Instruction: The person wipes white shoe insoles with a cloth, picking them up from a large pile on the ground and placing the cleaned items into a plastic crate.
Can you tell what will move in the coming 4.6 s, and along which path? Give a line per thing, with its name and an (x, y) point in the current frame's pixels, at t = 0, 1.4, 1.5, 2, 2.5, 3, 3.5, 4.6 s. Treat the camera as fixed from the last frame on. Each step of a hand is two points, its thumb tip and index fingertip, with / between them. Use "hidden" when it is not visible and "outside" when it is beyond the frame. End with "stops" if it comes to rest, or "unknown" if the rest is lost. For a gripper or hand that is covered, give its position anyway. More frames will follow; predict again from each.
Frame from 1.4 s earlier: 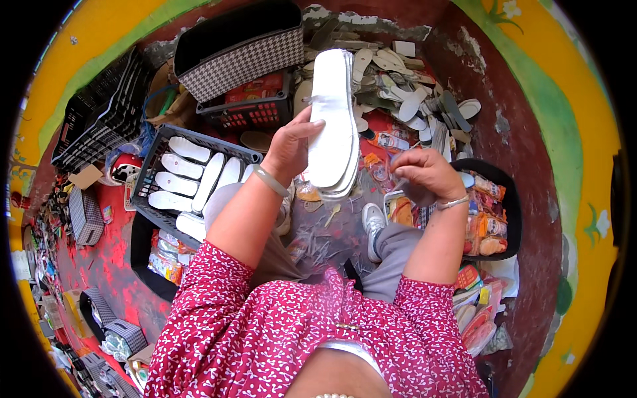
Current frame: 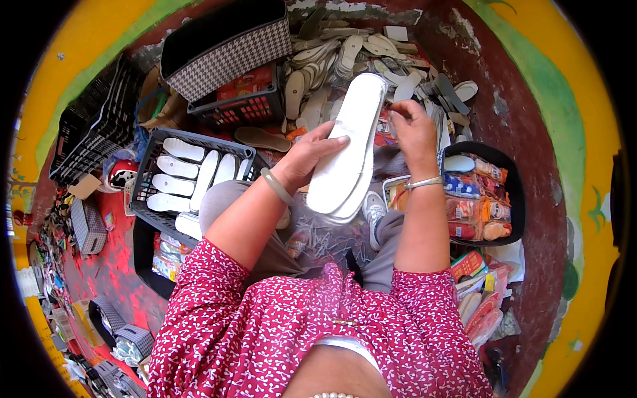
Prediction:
stack of white insoles: (349, 147) (359, 136) (346, 150) (343, 148) (356, 179) (312, 110) (329, 113) (258, 94)
grey cloth: (391, 162) (392, 159) (398, 161) (394, 165) (388, 184) (383, 200) (379, 172) (354, 232)
left hand: (347, 137)/(353, 127) (340, 155)/(339, 132) (339, 155)/(336, 132) (338, 138)/(351, 128) (352, 165)/(364, 155) (301, 107)/(315, 94) (319, 111)/(313, 88) (239, 93)/(245, 83)
right hand: (393, 112)/(396, 108) (391, 122)/(395, 120) (398, 118)/(399, 117) (384, 118)/(388, 108) (437, 109)/(438, 108) (364, 176)/(355, 173) (359, 129)/(359, 118) (349, 212)/(340, 205)

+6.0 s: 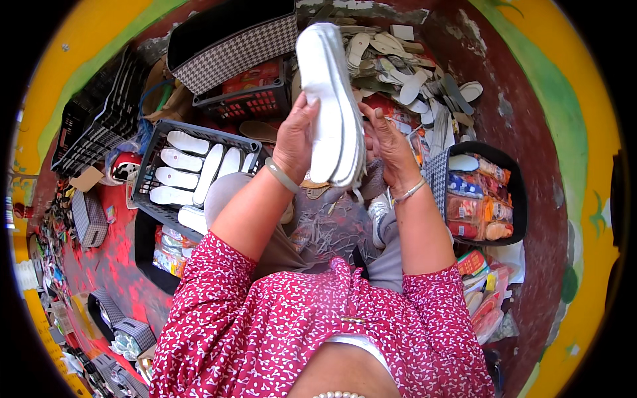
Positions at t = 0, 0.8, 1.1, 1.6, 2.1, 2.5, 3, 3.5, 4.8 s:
stack of white insoles: (330, 104) (337, 122) (340, 122) (344, 123) (353, 120) (371, 119) (433, 106) (403, 113) (335, 89)
stack of white insoles: hidden hidden (325, 131) (325, 132) (328, 133) (331, 137) (301, 126) (329, 180) (311, 171)
grey cloth: (373, 181) (369, 190) (372, 187) (373, 188) (379, 186) (390, 179) (408, 153) (365, 158) (347, 160)
left hand: (318, 102)/(328, 86) (346, 117)/(352, 113) (342, 115)/(349, 114) (342, 116)/(349, 116) (345, 119)/(351, 116) (331, 118)/(338, 119) (293, 118)/(288, 109) (324, 173)/(320, 163) (319, 68)/(338, 66)
right hand: (379, 110)/(355, 112) (339, 139)/(354, 107) (347, 134)/(350, 114) (351, 135)/(348, 122) (357, 135)/(351, 125) (379, 126)/(370, 123) (446, 107)/(438, 101) (417, 115)/(408, 110) (378, 117)/(388, 83)

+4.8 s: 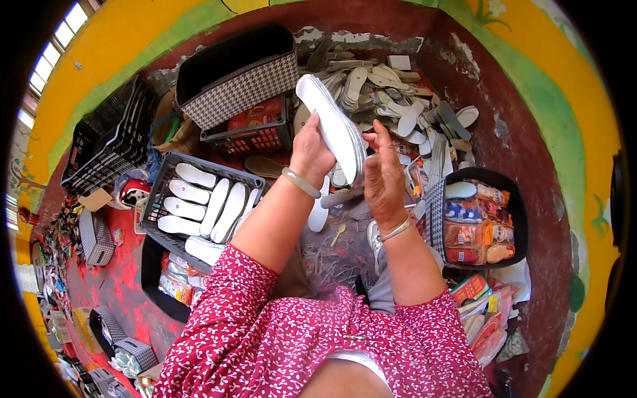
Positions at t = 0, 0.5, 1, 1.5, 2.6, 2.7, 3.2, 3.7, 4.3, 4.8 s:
stack of white insoles: (333, 127) (316, 114) (305, 120) (346, 119) (314, 104) (303, 103) (352, 109) (365, 175) (311, 109) (292, 112)
grey cloth: (343, 197) (347, 186) (376, 162) (340, 141) (320, 143) (311, 150) (344, 149) (398, 133) (319, 141) (305, 146)
left hand: (318, 108)/(336, 105) (304, 94)/(322, 100) (299, 97)/(320, 105) (336, 116)/(358, 121) (305, 93)/(325, 107) (293, 91)/(313, 106) (340, 112)/(357, 121) (374, 141)/(376, 158) (298, 95)/(320, 108) (280, 99)/(297, 107)
right hand: (370, 157)/(381, 122) (355, 148)/(364, 128) (394, 145)/(387, 147) (339, 145)/(344, 123) (325, 176)/(316, 153) (311, 185)/(304, 161) (352, 153)/(356, 125) (408, 129)/(412, 111) (325, 169)/(318, 158) (316, 188)/(306, 183)

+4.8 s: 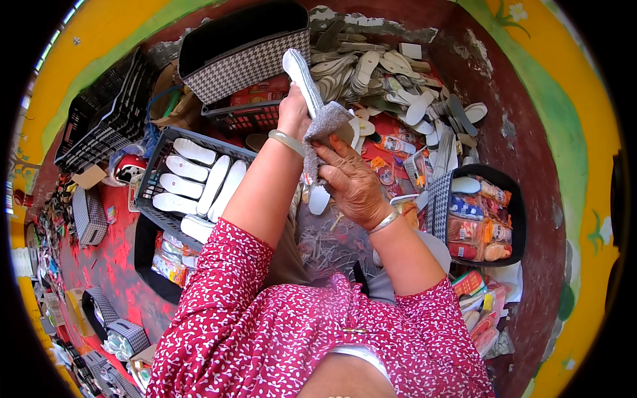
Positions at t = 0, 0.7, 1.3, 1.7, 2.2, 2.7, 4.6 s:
stack of white insoles: (307, 92) (316, 106) (353, 103) (338, 102) (377, 141) (385, 162) (368, 118)
grey cloth: (322, 129) (351, 196) (380, 177) (397, 133) (376, 139) (434, 116) (376, 117)
left hand: (294, 77)/(312, 87) (315, 81)/(332, 82) (331, 69)/(346, 67) (325, 82)/(343, 84) (376, 115)/(386, 122) (392, 138)/(401, 146) (360, 100)/(376, 103)
right hand: (331, 175)/(322, 169) (354, 147)/(332, 146) (373, 150)/(367, 141) (407, 136)/(406, 115) (381, 138)/(385, 124) (440, 119)/(444, 108) (387, 138)/(399, 107)

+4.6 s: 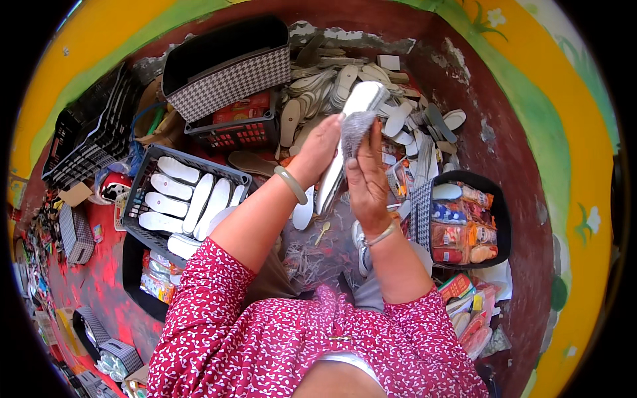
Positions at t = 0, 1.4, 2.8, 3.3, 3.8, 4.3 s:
stack of white insoles: (348, 134) (383, 120) (368, 171) (342, 123) (360, 134) (368, 163)
grey cloth: (355, 134) (400, 182) (409, 144) (331, 162) (343, 157) (415, 143)
left hand: (339, 117)/(356, 119) (332, 116)/(324, 107) (370, 143)/(383, 149) (326, 109)/(344, 117) (342, 118)/(361, 126) (367, 142)/(375, 142)
right hand: (366, 154)/(377, 123) (422, 140)/(424, 129) (411, 143)/(417, 125) (345, 170)/(336, 157) (353, 170)/(346, 161) (424, 142)/(428, 127)

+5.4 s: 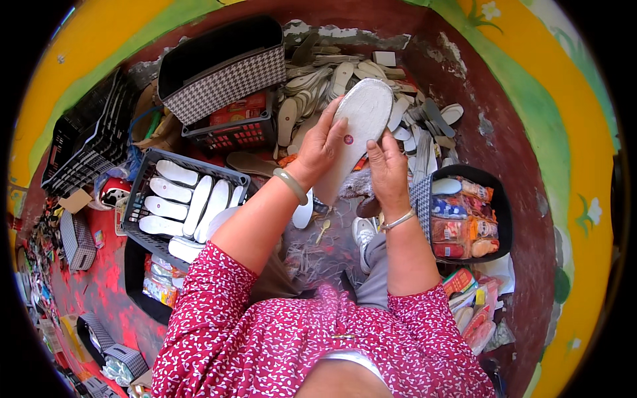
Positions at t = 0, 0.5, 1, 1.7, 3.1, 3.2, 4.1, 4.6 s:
stack of white insoles: (352, 134) (380, 129) (350, 155) (332, 119) (329, 119) (325, 115) (323, 126) (266, 257)
grey cloth: (368, 206) (378, 180) (404, 194) (390, 190) (387, 198) (381, 195) (361, 227) (342, 267)
left hand: (344, 120)/(342, 98) (355, 146)/(358, 128) (323, 155)/(315, 145) (286, 99)/(282, 77) (285, 96)/(287, 77) (290, 99)/(294, 82) (313, 151)/(307, 117) (225, 287)/(221, 253)
right hand: (369, 139)/(377, 117) (394, 137)/(391, 127) (396, 158)/(394, 147) (395, 143)/(385, 136) (394, 142)/(382, 136) (391, 139)/(378, 134) (370, 169)/(364, 163) (333, 225)/(330, 198)

